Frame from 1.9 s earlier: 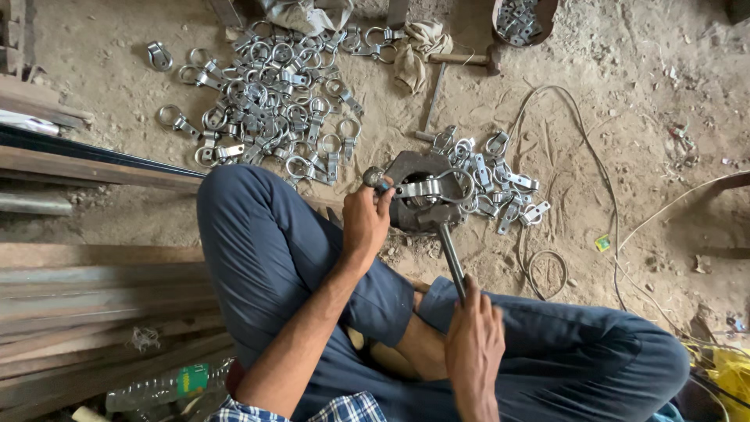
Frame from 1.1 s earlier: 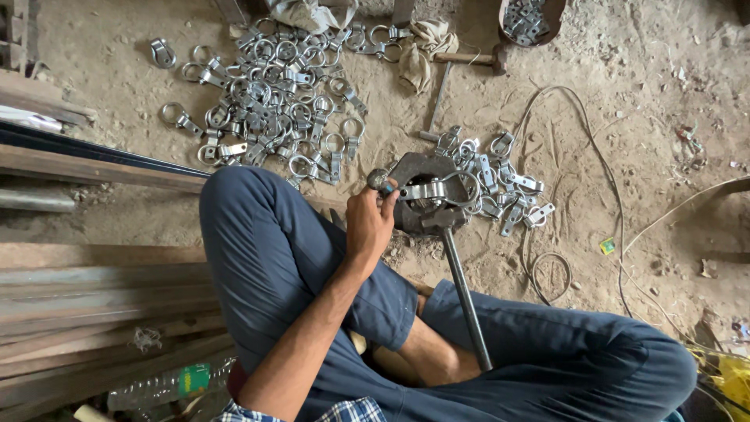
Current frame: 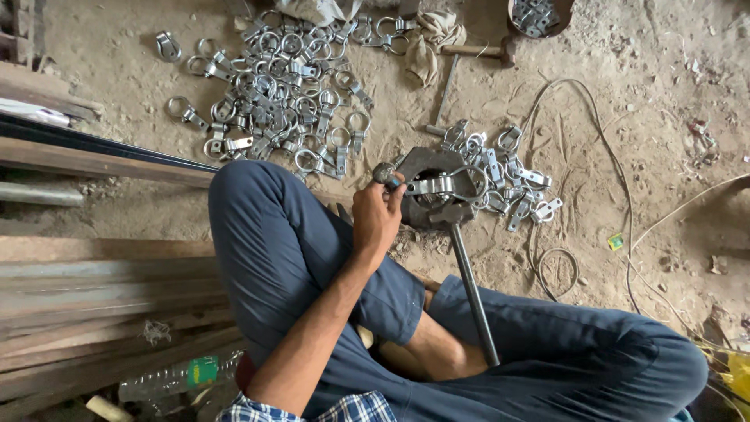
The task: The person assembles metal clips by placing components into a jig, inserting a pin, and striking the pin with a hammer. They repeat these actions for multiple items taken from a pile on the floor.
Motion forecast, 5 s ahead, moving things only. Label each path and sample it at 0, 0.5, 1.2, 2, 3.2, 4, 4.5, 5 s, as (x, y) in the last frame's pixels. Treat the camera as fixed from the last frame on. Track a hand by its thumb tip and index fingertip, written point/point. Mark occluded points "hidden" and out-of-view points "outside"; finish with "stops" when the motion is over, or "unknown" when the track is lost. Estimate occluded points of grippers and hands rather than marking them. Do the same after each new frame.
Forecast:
steel-handled hammer: (461, 253) (461, 253) (465, 242) (464, 243) (437, 230) (507, 207) (463, 237) (475, 249)
steel punch with mushroomed head: (390, 181) (374, 178) (390, 182) (400, 189) (397, 179) (399, 187) (401, 186) (390, 180)
steel strap clip with ring: (439, 184) (440, 185) (447, 181) (449, 185) (455, 183) (440, 192) (424, 190) (430, 186)
left hand: (405, 187)/(399, 181) (390, 180)/(389, 173) (403, 188)/(400, 178) (411, 189)/(406, 183) (407, 184)/(402, 179) (406, 192)/(401, 187) (404, 184)/(397, 182) (403, 187)/(399, 181)
right hand: (459, 254)/(462, 232) (489, 267)/(491, 247) (469, 270)/(474, 256) (465, 264)/(463, 268) (434, 243)/(432, 248) (493, 246)/(482, 239) (465, 265)/(468, 261) (476, 272)/(467, 276)

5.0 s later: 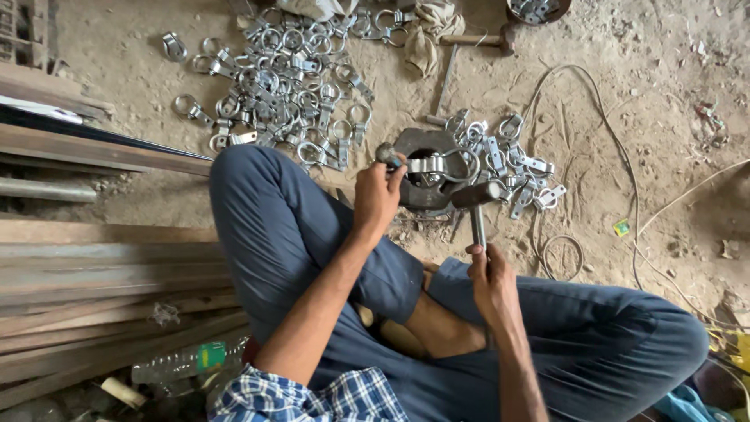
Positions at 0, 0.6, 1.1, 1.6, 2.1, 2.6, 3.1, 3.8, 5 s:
steel-handled hammer: (478, 226) (480, 230) (492, 226) (505, 207) (500, 194) (492, 188) (485, 185) (498, 192) (503, 172)
steel punch with mushroomed head: (393, 161) (393, 95) (404, 115) (404, 117) (403, 125) (397, 121) (399, 127) (408, 117) (382, 150)
dark hexagonal iron jig block: (428, 171) (428, 171) (430, 175) (433, 177) (436, 185) (429, 178) (426, 181) (437, 176) (437, 181)
left hand: (405, 166)/(401, 161) (403, 100)/(402, 112) (409, 117)/(416, 126) (410, 119)/(416, 130) (410, 123)/(414, 140) (413, 127)/(428, 132) (400, 121)/(415, 131) (414, 116)/(424, 128) (388, 149)/(392, 156)
right hand: (479, 248)/(471, 253) (482, 247)/(477, 256) (478, 240)/(481, 254) (457, 222)/(492, 213) (457, 217)/(486, 202) (460, 211)/(494, 192) (455, 212)/(472, 200) (459, 213)/(481, 192) (465, 181)/(497, 166)

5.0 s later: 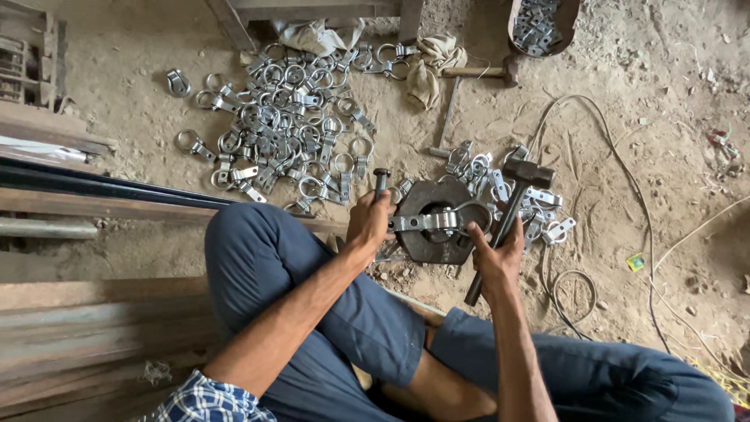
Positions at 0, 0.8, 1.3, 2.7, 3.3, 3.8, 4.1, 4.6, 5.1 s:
steel-handled hammer: (510, 216) (514, 219) (511, 219) (485, 246) stops
right hand: (468, 225)/(503, 207) (475, 226)/(506, 210) (479, 222)/(503, 209) (485, 277)/(500, 247) (477, 276)/(490, 252) stops

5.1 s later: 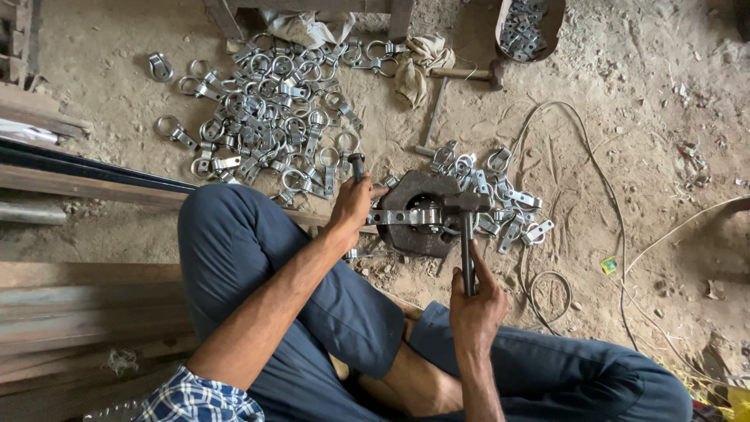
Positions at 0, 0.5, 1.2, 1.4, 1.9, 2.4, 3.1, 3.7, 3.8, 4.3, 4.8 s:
steel-handled hammer: (466, 240) (468, 239) (469, 236) (467, 239) (460, 242) (455, 242) (454, 243) (450, 245) (448, 246) (449, 244) (484, 241)
steel punch with mushroomed head: (359, 175) (359, 175) (368, 179) (377, 178) (381, 181) (382, 180) (383, 181) (381, 180) stops
left hand: (364, 178)/(374, 191) (365, 176)/(374, 192) (375, 184)/(382, 189) (383, 181)/(384, 198) (388, 182)/(388, 198) (386, 182)/(389, 200) (388, 184)/(391, 201) (387, 185)/(390, 200) (390, 186)/(391, 200) (384, 184)/(387, 200) (376, 167)/(376, 175)
right hand: (462, 272)/(477, 247) (463, 273)/(477, 248) (464, 269)/(476, 241) (463, 269)/(476, 243) (458, 273)/(471, 245) (456, 271)/(466, 249) (453, 273)/(461, 249) (448, 275)/(456, 249) (447, 276)/(455, 250) (449, 273)/(459, 247) (471, 270)/(495, 246)

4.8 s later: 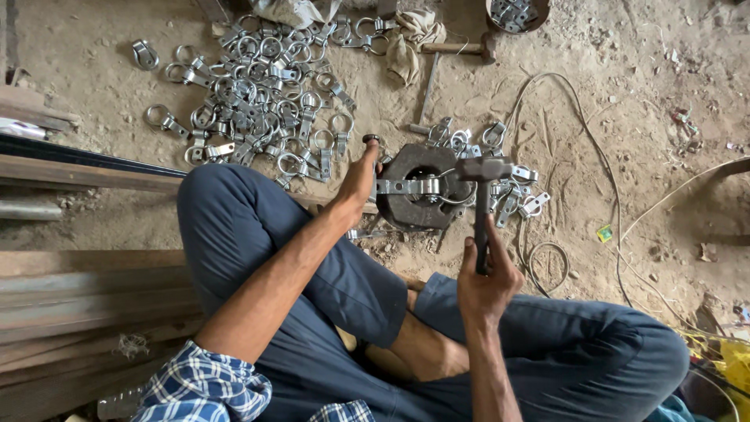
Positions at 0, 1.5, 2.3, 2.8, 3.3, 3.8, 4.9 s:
steel-handled hammer: (482, 211) (487, 205) (452, 210) (453, 208) (444, 215) (465, 209) (446, 210)
steel punch with mushroomed head: (374, 162) (386, 216) (386, 196) (384, 186) (383, 186) (377, 184) (379, 180)
steel strap clip with ring: (422, 185) (426, 195) (422, 204) (420, 200) (418, 200) (415, 200) (415, 181)
left hand: (372, 145)/(372, 155) (382, 197)/(391, 190) (365, 185)/(375, 188) (366, 194)/(373, 179) (358, 182)/(367, 182) (358, 175)/(362, 177) (362, 173)/(363, 175)
right hand: (471, 241)/(493, 215) (475, 237)/(498, 214) (451, 243)/(463, 216) (453, 240)/(463, 214) (448, 246)/(450, 220) (460, 240)/(473, 212) (447, 240)/(453, 212)

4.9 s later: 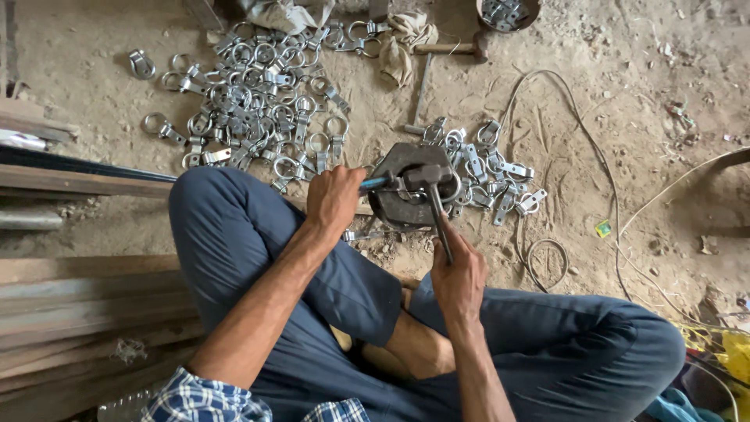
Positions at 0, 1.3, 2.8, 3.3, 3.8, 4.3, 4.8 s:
steel-handled hammer: (437, 211) (461, 203) (451, 207) stops
steel punch with mushroomed head: (371, 183) (366, 164) (336, 140) (347, 150) (356, 159) stops
left hand: (354, 176)/(356, 179) (372, 192)/(358, 164) (329, 135)/(349, 140) (352, 148)/(360, 149) (357, 151)/(358, 146) (362, 159)/(361, 148) (368, 163)/(366, 154)
right hand: (439, 241)/(444, 212) (456, 234)/(470, 209) (447, 238)/(463, 210) stops

